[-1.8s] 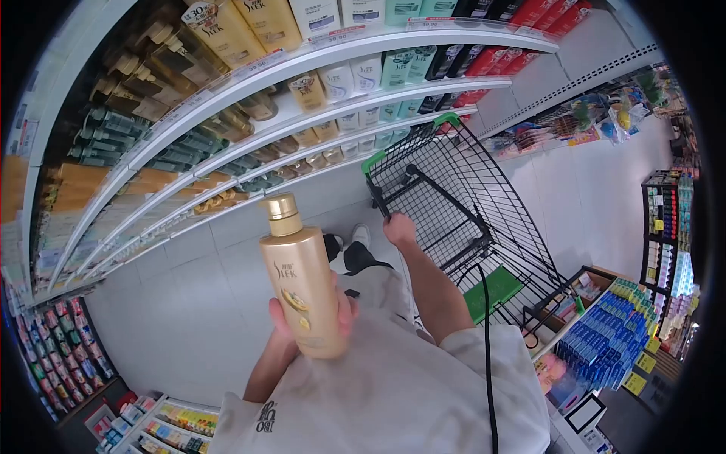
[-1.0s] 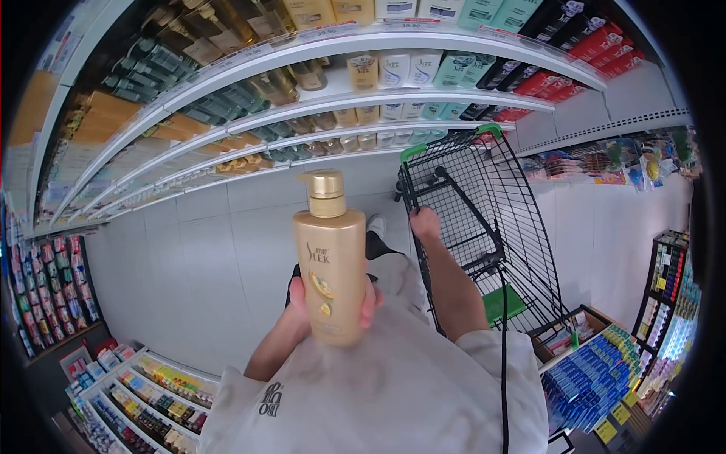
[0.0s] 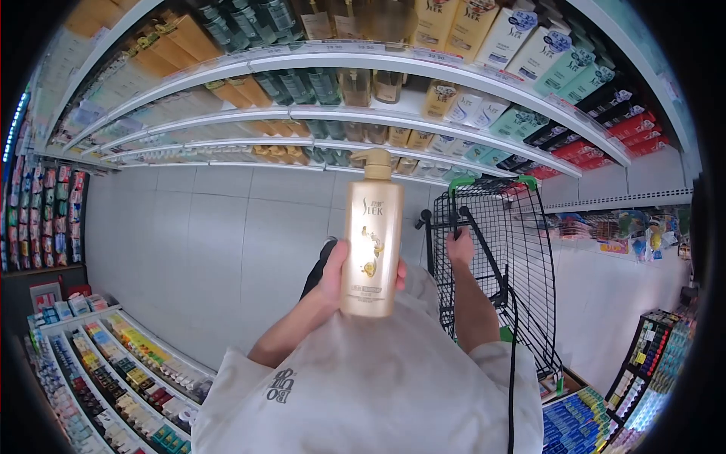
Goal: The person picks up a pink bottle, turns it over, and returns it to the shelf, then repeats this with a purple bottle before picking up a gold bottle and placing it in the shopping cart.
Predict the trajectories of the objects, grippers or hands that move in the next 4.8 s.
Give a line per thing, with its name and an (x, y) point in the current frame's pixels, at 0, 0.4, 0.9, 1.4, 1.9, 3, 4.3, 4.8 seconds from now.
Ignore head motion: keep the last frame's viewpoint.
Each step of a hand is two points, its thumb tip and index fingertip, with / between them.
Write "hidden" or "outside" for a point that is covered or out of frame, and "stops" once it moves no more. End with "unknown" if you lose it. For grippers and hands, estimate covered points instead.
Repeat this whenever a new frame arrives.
gold pump shampoo bottle: (372, 238) (298, 228) (258, 218) (261, 227) (263, 253) (181, 224) (287, 296) (316, 344)
black wire shopping cart with green trim: (499, 270) (486, 273) (476, 283) (471, 283) (475, 284) (471, 286) (476, 296) (482, 304)
left hand: (334, 238)/(397, 247) (262, 223)/(323, 235) (231, 211)/(278, 224) (241, 218)/(278, 231) (233, 243)/(287, 269) (156, 236)/(199, 219) (257, 291)/(304, 296) (292, 336)/(334, 344)
right hand: (451, 233)/(459, 230) (446, 246)/(461, 238) (432, 272)/(456, 260) (429, 274)/(456, 264) (430, 274)/(456, 263) (440, 271)/(452, 271) (440, 288)/(440, 290) (441, 296)/(439, 298)

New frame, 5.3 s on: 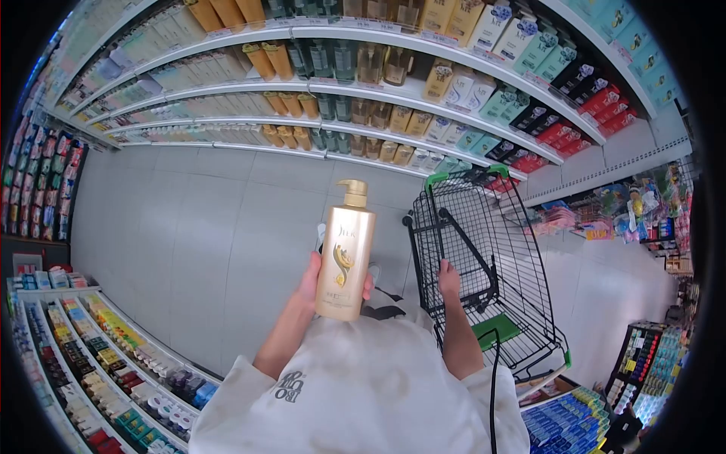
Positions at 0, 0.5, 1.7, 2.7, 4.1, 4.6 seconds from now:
gold pump shampoo bottle: (345, 254) (362, 262) (359, 255) (433, 226) (482, 257) (492, 255)
left hand: (309, 247)/(368, 257) (332, 252)/(382, 263) (323, 264)/(387, 262) (418, 244)/(434, 228) outside outside
right hand: (445, 260)/(443, 267) (451, 258)/(451, 265) (453, 251)/(453, 258) (477, 236)/(476, 216) (520, 263)/(480, 212) (529, 265)/(495, 211)

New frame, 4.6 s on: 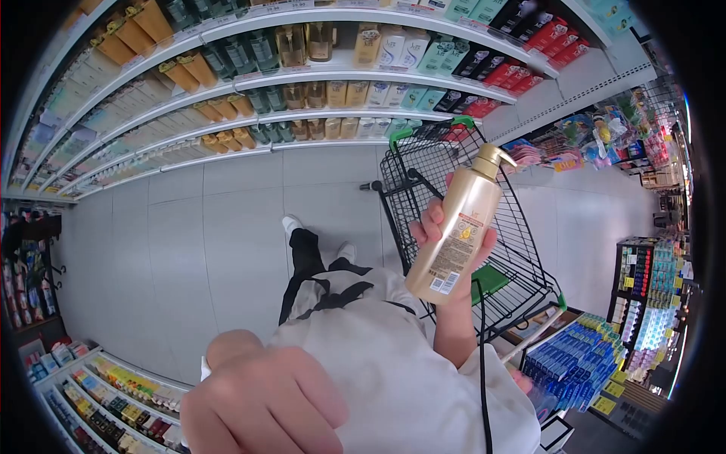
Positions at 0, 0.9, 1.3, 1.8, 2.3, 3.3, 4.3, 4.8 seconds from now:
gold pump shampoo bottle: (457, 228) (462, 227) (430, 186) (265, 111) (216, 90) (293, 98) (304, 140) (387, 133)
left hand: outside (207, 358)/(235, 323) (258, 211)/(269, 221) (234, 137)/(244, 129) (204, 99)/(231, 92) (248, 86)/(318, 95) (260, 139)/(289, 131) (280, 121)/(279, 121)
right hand: (501, 232)/(450, 178) (503, 230)/(459, 181) (471, 179)/(424, 148) (267, 116)/(285, 93) (214, 95)/(240, 54) (286, 80)/(315, 34) (295, 75)/(316, 72) (403, 103)/(418, 109)

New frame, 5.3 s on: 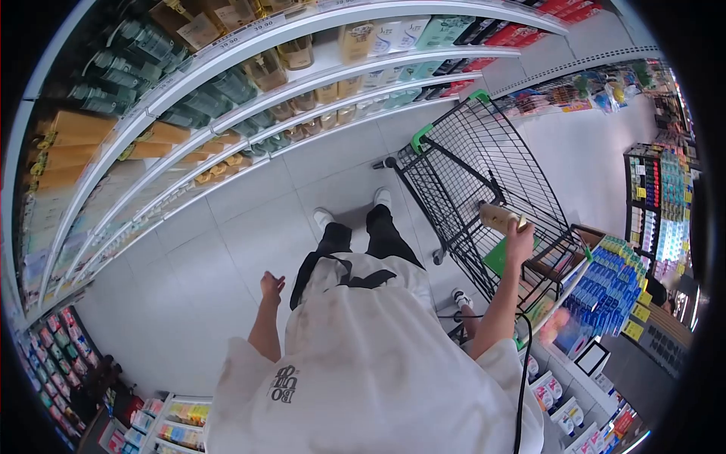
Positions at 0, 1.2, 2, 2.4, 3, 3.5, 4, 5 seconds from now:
gold pump shampoo bottle: (500, 219) (462, 241) hidden hidden (435, 248) stops
black wire shopping cart with green trim: (485, 204) (485, 204) (498, 187) (488, 192) (466, 205) (434, 197) (400, 180) (313, 263)
left hand: (269, 270)/(276, 276) (322, 287)/(322, 291) (318, 276)/(316, 277) (321, 289)/(321, 291) (275, 313)/(285, 315) (298, 335)/(301, 333) (236, 315)/(240, 313) (195, 336)/(198, 333)
right hand: (515, 219)/(522, 228) (468, 246)/(467, 252) (442, 192)/(435, 190) (436, 189)/(431, 190) (417, 186)/(414, 189) (397, 179)/(392, 185) (379, 173)/(375, 179) (293, 235)/(305, 229)

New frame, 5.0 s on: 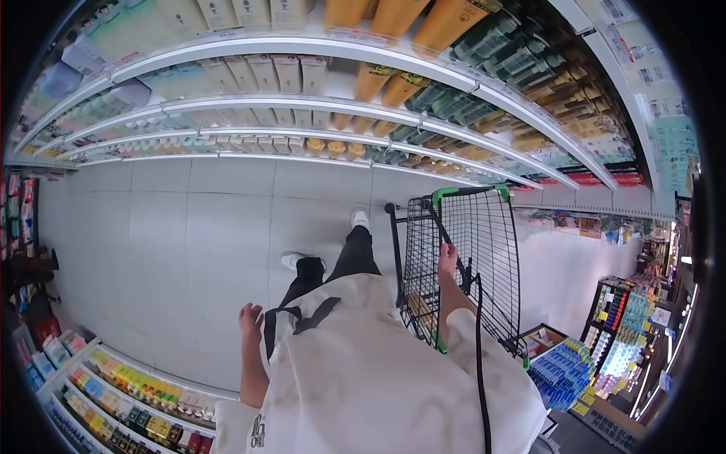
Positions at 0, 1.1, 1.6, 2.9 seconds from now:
black wire shopping cart with green trim: (463, 275) (411, 253) (385, 248) (240, 264)
left hand: (250, 305)/(252, 304) (185, 283)/(190, 283) (166, 286)/(170, 286) (89, 266)/(92, 269)
right hand: (446, 246)/(448, 246) (380, 240)/(372, 254) (340, 239)/(338, 248) (184, 248)/(198, 256)

